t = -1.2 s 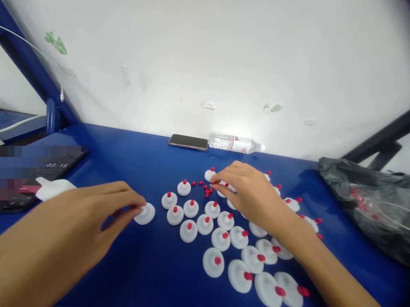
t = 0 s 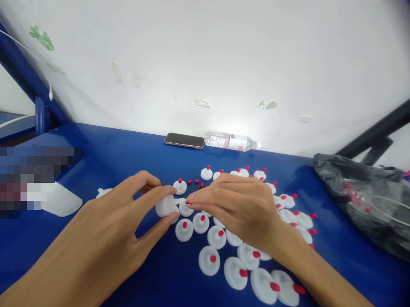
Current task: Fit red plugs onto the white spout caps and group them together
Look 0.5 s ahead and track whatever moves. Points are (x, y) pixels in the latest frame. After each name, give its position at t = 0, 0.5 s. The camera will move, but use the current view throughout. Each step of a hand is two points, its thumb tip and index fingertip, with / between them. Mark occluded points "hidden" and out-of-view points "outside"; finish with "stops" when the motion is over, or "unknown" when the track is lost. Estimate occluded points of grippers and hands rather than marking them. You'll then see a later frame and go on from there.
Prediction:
left hand: (172, 206)/(176, 193) (179, 210)/(179, 186)
right hand: (200, 197)/(189, 208) (190, 200)/(189, 204)

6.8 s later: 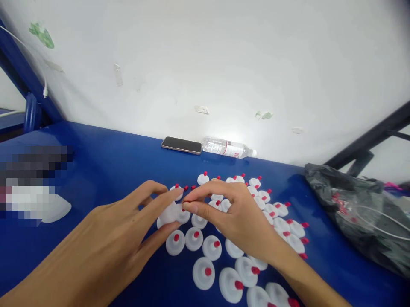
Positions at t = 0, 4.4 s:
right hand: (183, 203)/(182, 208) (202, 189)/(190, 184)

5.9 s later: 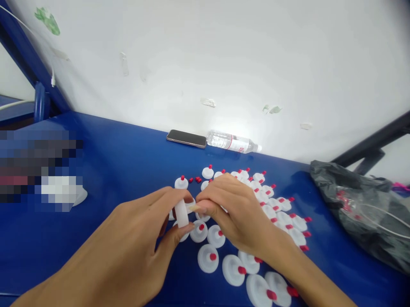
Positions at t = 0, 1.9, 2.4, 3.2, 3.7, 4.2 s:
white spout cap: hidden hidden hidden (169, 194) (166, 194) (159, 190)
right hand: (195, 202)/(200, 213) (198, 168)/(196, 165) (218, 191)/(210, 201) (180, 192)/(176, 180) (182, 187)/(181, 183) (180, 186)/(190, 217)

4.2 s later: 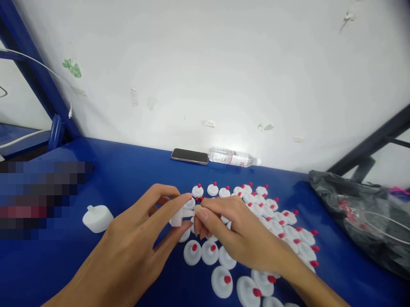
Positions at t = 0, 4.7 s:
left hand: (193, 219)/(192, 198) (184, 224)/(184, 197)
right hand: (194, 209)/(204, 238) (194, 200)/(206, 226)

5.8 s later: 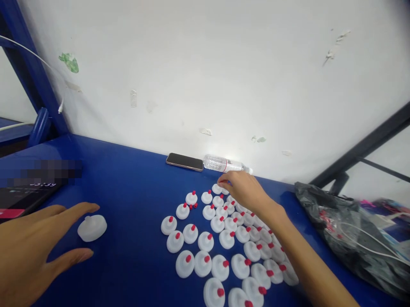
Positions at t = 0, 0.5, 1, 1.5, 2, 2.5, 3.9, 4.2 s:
white spout cap: (92, 227) (118, 220) (141, 213) (160, 211) (167, 219) hidden (172, 240) (173, 241)
red plug: hidden hidden hidden hidden (194, 193) (190, 214) (190, 234) (186, 235)
right hand: (221, 182)/(219, 185) (200, 202)/(201, 204) (202, 201)/(202, 205) (198, 215)/(196, 213) (197, 201)/(186, 197) (177, 226)/(183, 214) (197, 231)/(183, 245) (192, 233)/(186, 251)

